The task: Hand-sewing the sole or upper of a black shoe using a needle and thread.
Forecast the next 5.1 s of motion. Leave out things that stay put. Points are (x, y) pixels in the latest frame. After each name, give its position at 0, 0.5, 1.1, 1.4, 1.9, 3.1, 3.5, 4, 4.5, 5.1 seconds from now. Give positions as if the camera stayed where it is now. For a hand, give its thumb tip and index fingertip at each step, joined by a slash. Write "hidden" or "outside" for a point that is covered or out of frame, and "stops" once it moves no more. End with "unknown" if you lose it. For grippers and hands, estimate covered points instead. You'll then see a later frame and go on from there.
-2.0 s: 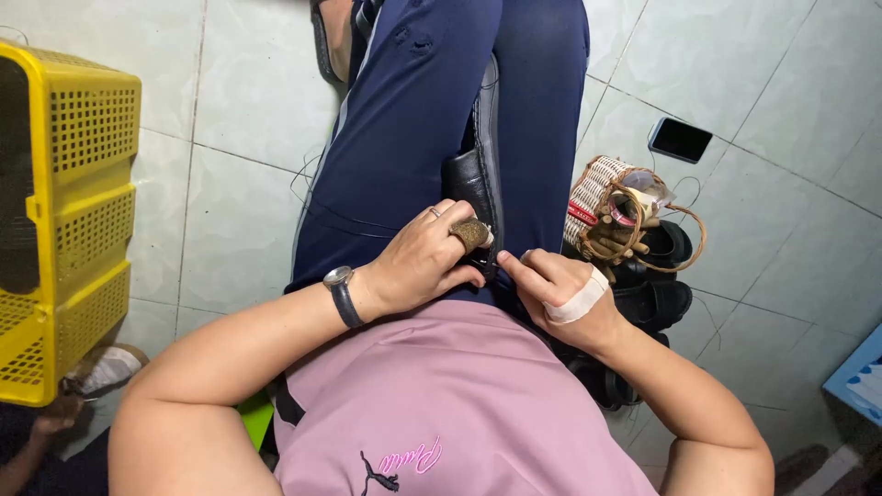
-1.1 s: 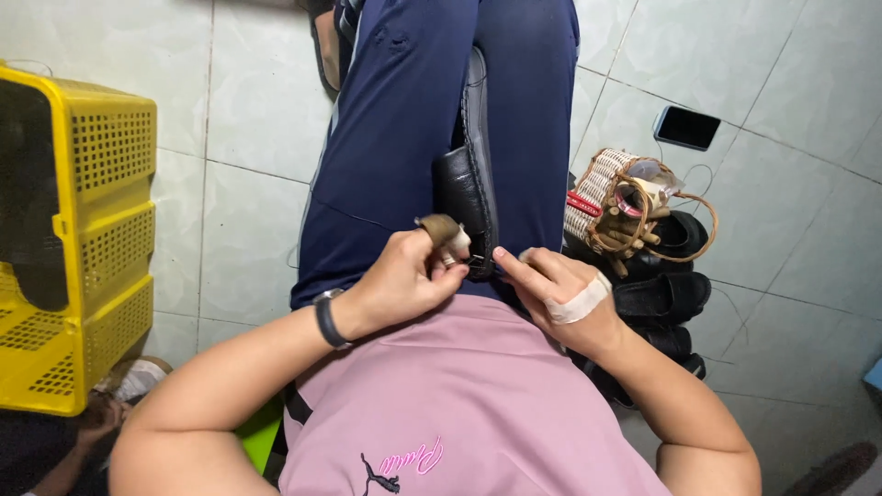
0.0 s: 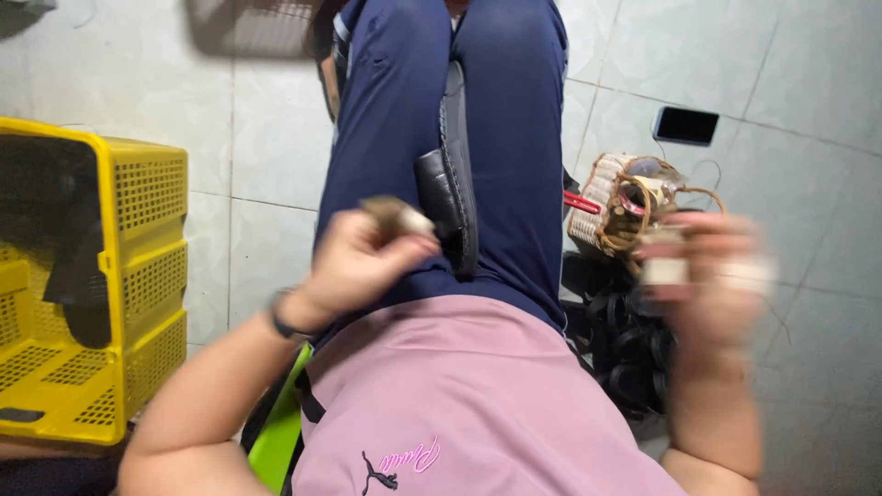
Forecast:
black slide sandal: (452, 176) (424, 166) (419, 166) (424, 167) (407, 162) (411, 178) (409, 174) (402, 174) (410, 180) (416, 179)
wooden-handled sewing awl: hidden hidden (402, 250) (432, 250) (417, 244) hidden hidden (417, 256) (422, 263) (423, 263)
black sewing thread: (406, 223) (462, 223) hidden hidden hidden hidden hidden hidden (362, 277) (386, 267)
left hand: (425, 240)/(426, 237) (384, 279)/(373, 205) (384, 259)/(378, 200) (394, 271)/(387, 209) (398, 278)/(389, 210) (415, 305)/(405, 228) (407, 292)/(399, 225) (406, 295)/(398, 230) (331, 290)/(328, 290) (386, 278)/(384, 270)
right hand: (695, 273)/(688, 230) (472, 245)/(440, 217) (419, 264)/(392, 242) (429, 263)/(403, 242) (427, 255)/(389, 237) (424, 275)/(413, 257) (434, 269)/(413, 254) (421, 274)/(404, 252) (419, 275)/(413, 252) (422, 269)/(414, 255)

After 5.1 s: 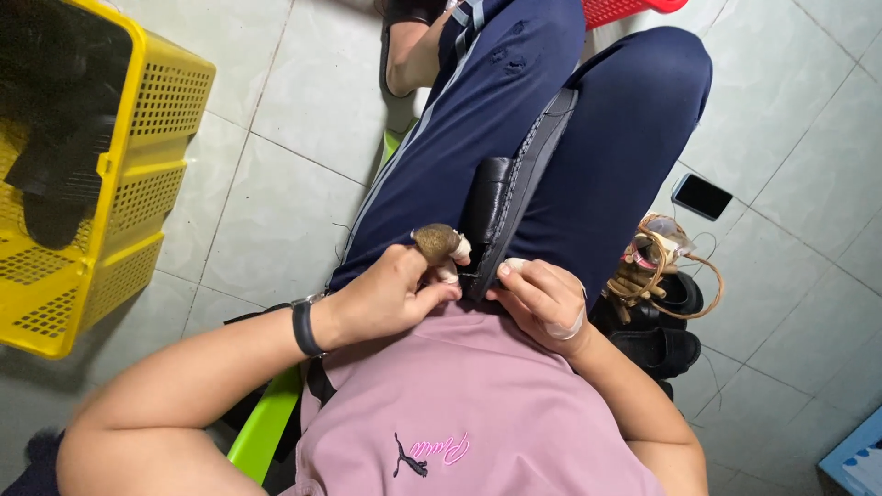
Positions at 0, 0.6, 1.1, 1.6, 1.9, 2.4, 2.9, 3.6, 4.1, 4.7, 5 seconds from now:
wooden-handled sewing awl: (496, 280) (525, 286) (546, 291) hidden hidden hidden (510, 281) (507, 280) (507, 287) (498, 287) (516, 285)
black sewing thread: (466, 276) hidden hidden (573, 281) (463, 282) (598, 200) (581, 239) (573, 238) (569, 242) (571, 240) (550, 252)
left hand: (465, 288)/(461, 278) (500, 309)/(500, 263) (509, 308)/(509, 254) (496, 311)/(515, 250) (449, 281)/(427, 281) (461, 296)/(477, 220) (491, 288)/(505, 228) (492, 304)/(504, 237) (472, 311)/(457, 282) (456, 294)/(460, 274) (502, 303)/(508, 263)
right hand: (490, 284)/(493, 271) (524, 294)/(502, 273) (534, 301)/(542, 251) (866, 313)/(828, 305) (515, 264)/(514, 238) (518, 240)/(485, 230) (517, 295)/(492, 272) (507, 292)/(493, 267) (490, 294)/(503, 267) (498, 293)/(491, 270) (543, 306)/(517, 273)

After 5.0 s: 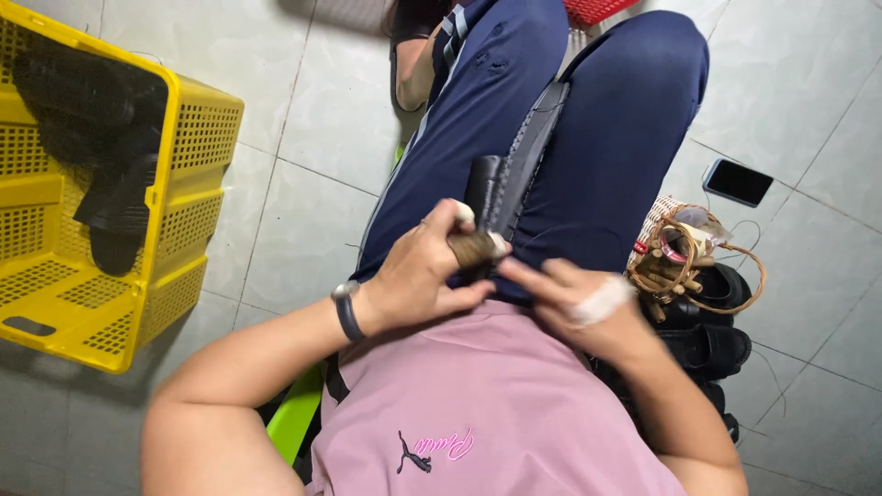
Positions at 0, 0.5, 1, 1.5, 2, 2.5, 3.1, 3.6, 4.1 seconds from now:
wooden-handled sewing awl: (514, 276) (547, 274) (551, 289) (554, 304) (581, 338) (657, 254) (560, 321) (595, 267) (575, 294)
black sewing thread: (543, 241) (524, 262) (574, 228) (635, 186) (600, 299) (555, 278) (552, 248) (547, 254) (549, 238)
left hand: (495, 292)/(498, 253) (503, 289)/(508, 246) (513, 309)/(512, 217) (520, 299)/(522, 230) (518, 293)/(519, 229) (510, 292)/(513, 240) (513, 295)/(514, 240) (510, 292)/(507, 243) (514, 306)/(514, 233)
right hand: (543, 296)/(514, 264) (562, 277)/(544, 259) (625, 281)/(622, 269) (535, 300)/(524, 283) (556, 352)/(556, 353) (626, 246)/(618, 235) (536, 330)/(525, 330) (580, 263)/(572, 274) (547, 290)/(545, 283)

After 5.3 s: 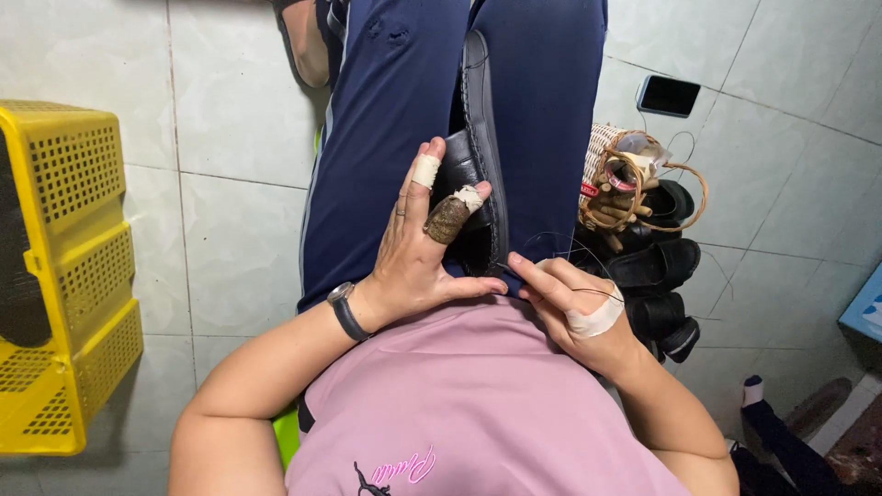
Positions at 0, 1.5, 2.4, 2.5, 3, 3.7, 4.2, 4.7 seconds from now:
black sewing thread: (582, 254) (574, 264) (572, 256) (554, 238) (589, 269) (574, 272) (550, 245) (541, 246)
left hand: (509, 288)/(490, 185) (508, 287)/(503, 197) (506, 288)/(505, 202) (504, 290)/(505, 203) (508, 289)/(505, 202) (509, 280)/(503, 201) (480, 248)/(503, 203) (478, 251)/(502, 202)
right hand: (523, 292)/(507, 260) (512, 282)/(516, 243) (505, 281)/(507, 252) (503, 289)/(506, 258) (524, 285)/(527, 251) (510, 286)/(505, 266) (529, 284)/(529, 270) (524, 285)/(514, 277)

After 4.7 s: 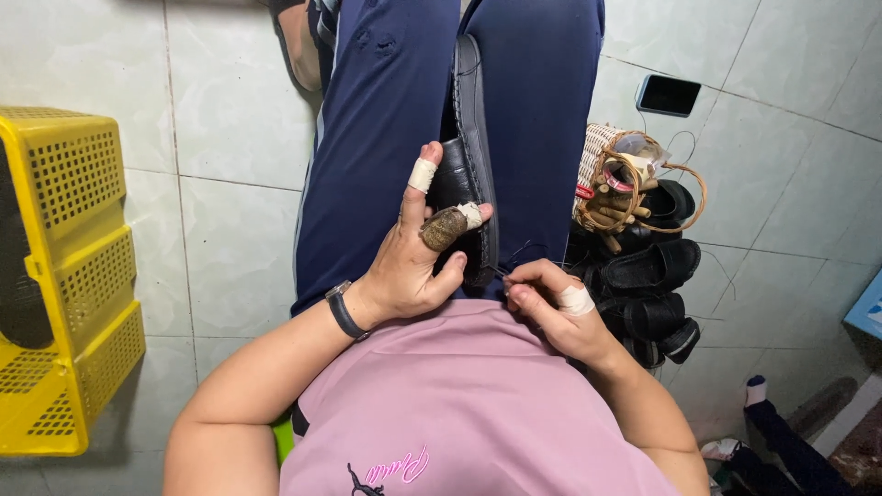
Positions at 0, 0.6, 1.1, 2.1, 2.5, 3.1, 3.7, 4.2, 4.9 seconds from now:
black slide sandal: (469, 163) (468, 163) (472, 160) (466, 156) (467, 156) (471, 162) (473, 163) (483, 148) (479, 146)
wooden-handled sewing awl: (515, 282) (522, 283) (530, 277) (512, 270) (510, 274) (513, 277) (533, 274) (558, 256) (558, 250)
black sewing thread: (532, 251) (539, 254) (588, 281) (562, 237) (560, 239) (559, 244) (596, 282) (668, 276) (663, 265)
left hand: (468, 257)/(491, 208) (480, 262)/(493, 208) (500, 289)/(494, 219) (487, 285)/(478, 265) (489, 284)/(483, 256) (482, 270)/(479, 261) (494, 285)/(489, 251) (527, 272)/(528, 224) (518, 271)/(495, 243)
right hand: (515, 291)/(505, 283) (523, 296)/(517, 284) (527, 289)/(519, 261) (524, 282)/(508, 262) (522, 287)/(506, 267) (522, 290)/(511, 274) (536, 287)/(528, 272) (575, 266)/(561, 247) (587, 259)/(557, 236)

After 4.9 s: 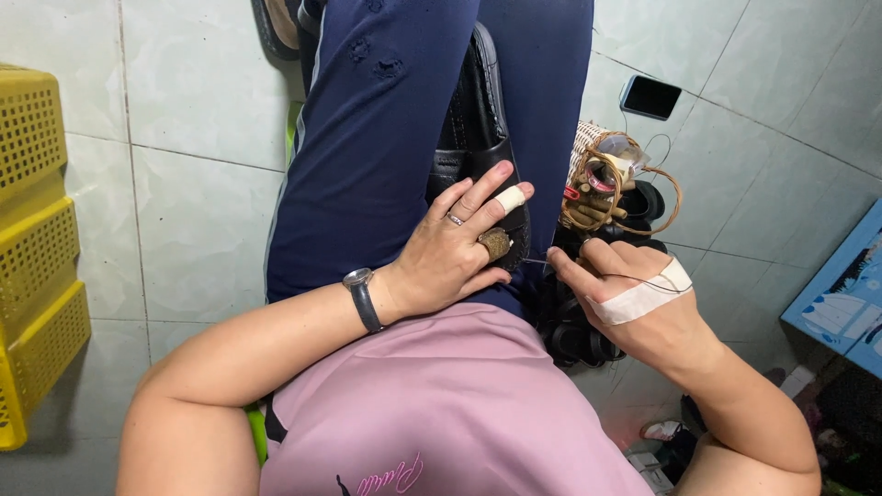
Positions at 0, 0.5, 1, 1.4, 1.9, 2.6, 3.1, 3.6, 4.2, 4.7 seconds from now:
black sewing thread: (659, 287) (661, 289) (659, 287) (657, 286) (628, 250) (621, 241) (664, 267) (653, 261) (654, 263) (681, 260)
left hand: (513, 283)/(490, 252) (514, 280)/(496, 247) (515, 278)/(491, 249) (515, 277)/(489, 251) (515, 277)/(492, 250) (513, 278)/(494, 248) (518, 280)/(519, 226) (517, 283)/(518, 225) (532, 276)/(515, 225) (519, 276)/(516, 226)
right hand: (582, 274)/(554, 249) (589, 282)/(563, 251) (591, 283)/(563, 252) (592, 288)/(562, 251) (560, 269)/(549, 253) (569, 267)/(559, 254) (564, 269)/(556, 252) (556, 272)/(544, 259) (553, 272)/(547, 261) (578, 264)/(572, 257)

